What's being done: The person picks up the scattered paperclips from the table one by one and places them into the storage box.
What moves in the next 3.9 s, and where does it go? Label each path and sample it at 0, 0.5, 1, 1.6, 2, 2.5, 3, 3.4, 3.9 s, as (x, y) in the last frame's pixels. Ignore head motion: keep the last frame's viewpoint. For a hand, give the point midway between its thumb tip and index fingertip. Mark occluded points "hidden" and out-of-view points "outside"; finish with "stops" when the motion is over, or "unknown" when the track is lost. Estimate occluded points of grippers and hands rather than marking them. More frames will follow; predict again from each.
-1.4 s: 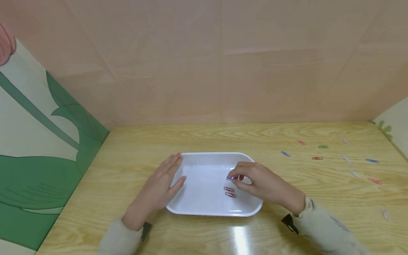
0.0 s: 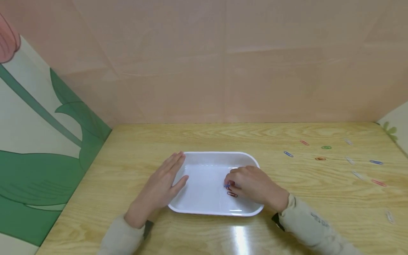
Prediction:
right hand: (237, 189) (236, 188) (234, 183) (246, 172) (256, 166) (265, 161) (274, 158) (279, 157) (287, 156)

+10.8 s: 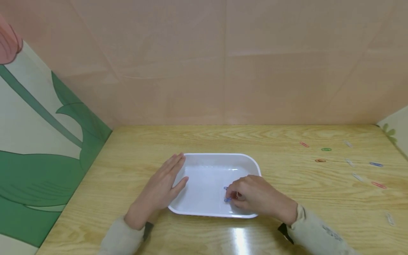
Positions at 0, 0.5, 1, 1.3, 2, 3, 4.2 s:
right hand: (237, 201) (237, 201) (236, 199) (240, 195) (253, 186) (284, 183) unknown

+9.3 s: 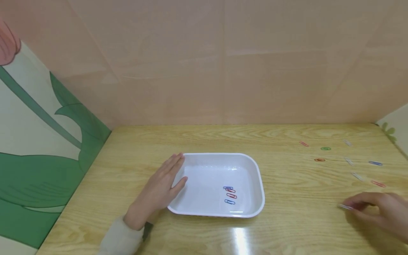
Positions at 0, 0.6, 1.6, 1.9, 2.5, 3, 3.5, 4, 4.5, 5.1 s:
white paperclip: (346, 207) (323, 195) (288, 186) (278, 183) (261, 180) (246, 178) (238, 178) (233, 178) (230, 181) (231, 184)
right hand: (358, 211) (333, 199) (299, 190) (287, 186) (269, 183) (256, 181) (248, 180) (242, 179) (239, 183) (241, 184)

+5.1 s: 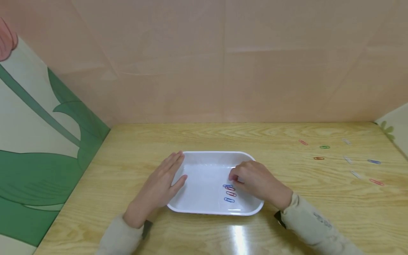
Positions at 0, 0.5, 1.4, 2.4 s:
right hand: (241, 182) (240, 183) (245, 174) unknown

